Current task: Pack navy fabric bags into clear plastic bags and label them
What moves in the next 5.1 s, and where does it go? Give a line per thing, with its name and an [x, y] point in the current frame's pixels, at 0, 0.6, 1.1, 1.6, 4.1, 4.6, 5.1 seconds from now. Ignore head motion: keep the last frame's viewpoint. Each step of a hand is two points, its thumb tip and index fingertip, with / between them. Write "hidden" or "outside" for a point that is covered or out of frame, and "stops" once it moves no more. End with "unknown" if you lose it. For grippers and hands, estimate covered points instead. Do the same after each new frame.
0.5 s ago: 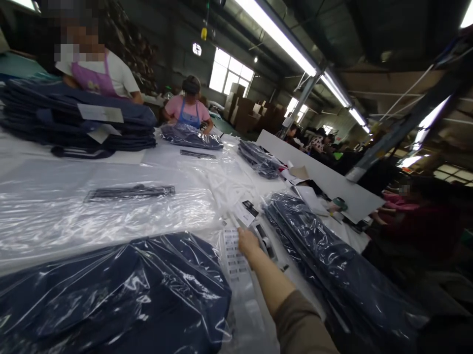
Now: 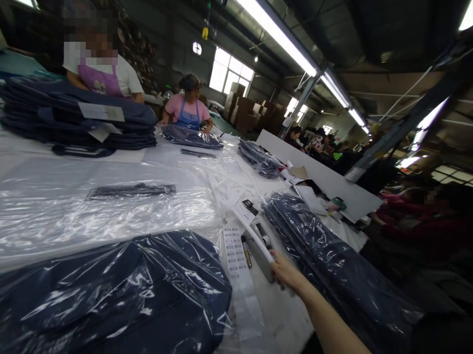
navy fabric bag: [111, 293] [111, 293] [111, 293] [111, 293] outside outside outside
clear plastic bag: [118, 298] [118, 298] [118, 298] hidden outside outside outside
white foam strip: [253, 237] [209, 220] hidden hidden hidden hidden hidden
right hand: [270, 263]/[265, 255] outside outside outside [216, 316]/[206, 312] [211, 352]/[194, 328] outside

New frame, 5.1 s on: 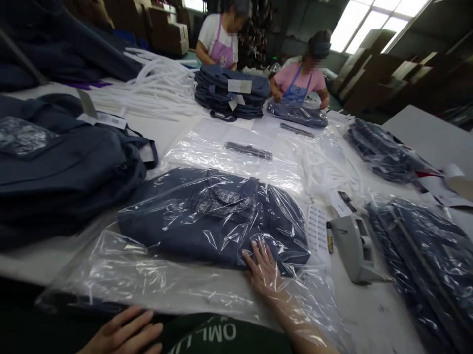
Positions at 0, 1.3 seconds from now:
navy fabric bag: [214, 219] [201, 216]
clear plastic bag: [207, 246] [201, 236]
left hand: [150, 326]/[166, 326] [226, 280]/[242, 260]

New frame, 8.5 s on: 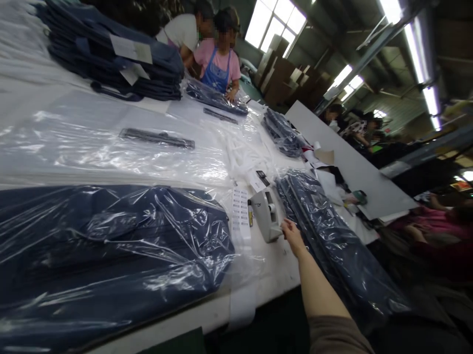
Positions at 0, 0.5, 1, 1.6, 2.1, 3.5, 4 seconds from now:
navy fabric bag: [103, 258] [103, 258] [103, 258] [103, 258] [103, 258] [247, 34] [106, 238]
clear plastic bag: [115, 261] [115, 261] [115, 261] [150, 230] [152, 236] [257, 38] [117, 231]
piece of clear tape: hidden [288, 237] [241, 222] outside outside hidden hidden
right hand: [283, 222]/[285, 220] [294, 229]/[288, 236] [237, 221]/[244, 228] outside outside/[14, 262] unknown

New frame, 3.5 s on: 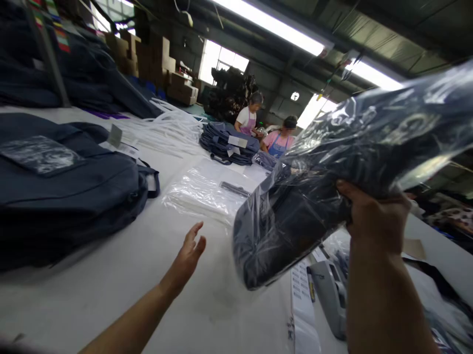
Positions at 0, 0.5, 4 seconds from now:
navy fabric bag: [340, 172] [223, 254] [214, 259]
clear plastic bag: [340, 167] [219, 252] [214, 261]
left hand: [203, 236]/[202, 224] [84, 209]/[129, 215] [307, 289]/[300, 292]
right hand: [336, 179]/[350, 172] [187, 271]/[180, 270] [314, 332]/[312, 320]

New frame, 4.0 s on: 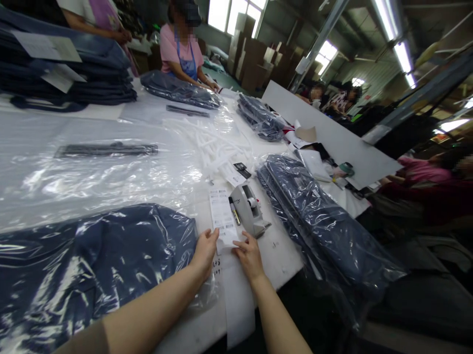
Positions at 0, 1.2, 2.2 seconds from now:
sheet of barcode labels: [222, 216] [221, 215] [158, 229]
small barcode label: hidden [233, 231] outside
left hand: [219, 227]/[217, 230] [222, 223]/[227, 222] outside
right hand: [236, 251]/[233, 243] [239, 234]/[239, 234] outside

